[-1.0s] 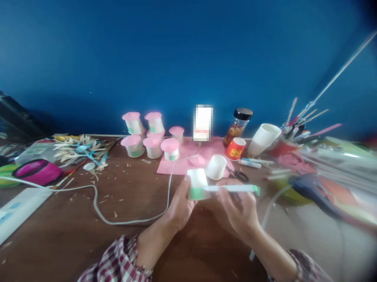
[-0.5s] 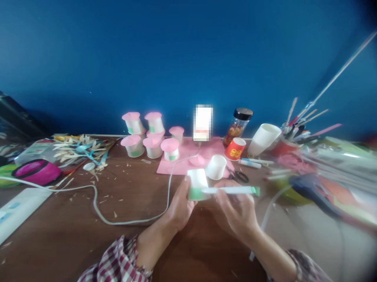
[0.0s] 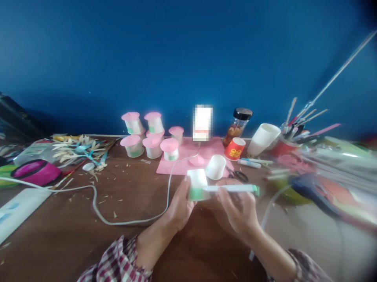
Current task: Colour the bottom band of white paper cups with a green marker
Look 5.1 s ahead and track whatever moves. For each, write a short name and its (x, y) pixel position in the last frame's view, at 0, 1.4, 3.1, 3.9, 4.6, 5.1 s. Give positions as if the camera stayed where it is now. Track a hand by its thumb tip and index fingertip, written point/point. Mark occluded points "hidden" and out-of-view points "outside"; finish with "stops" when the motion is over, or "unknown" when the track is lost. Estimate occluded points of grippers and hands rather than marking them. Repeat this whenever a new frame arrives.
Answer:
green marker with white barrel: (231, 189) (232, 192) (226, 199) (228, 196) (232, 193) (236, 188)
right hand: (219, 189)/(217, 189) (222, 191)/(219, 194) (214, 199)/(212, 198) (217, 196)/(214, 196) (220, 193)/(217, 196) (226, 185)/(223, 187)

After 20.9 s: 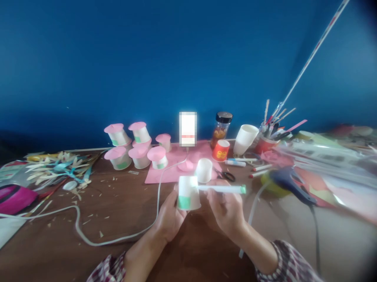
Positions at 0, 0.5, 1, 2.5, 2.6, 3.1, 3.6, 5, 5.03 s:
white paper cup with green patch: (188, 193) (188, 193) (189, 193) (189, 193) (189, 193) (189, 193) (188, 192) (184, 186) (184, 185)

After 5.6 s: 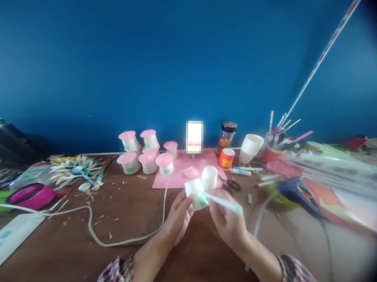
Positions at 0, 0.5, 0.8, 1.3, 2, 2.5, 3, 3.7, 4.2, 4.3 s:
green marker with white barrel: (222, 201) (223, 202) (223, 201) (224, 201) (224, 200) (222, 211) (220, 217) (225, 201) stops
right hand: (212, 199)/(206, 197) (211, 199)/(205, 197) (211, 199)/(205, 196) (212, 198)/(206, 195) (212, 198)/(207, 194) (211, 208)/(205, 204) (209, 211)/(204, 205) (213, 199)/(206, 196) stops

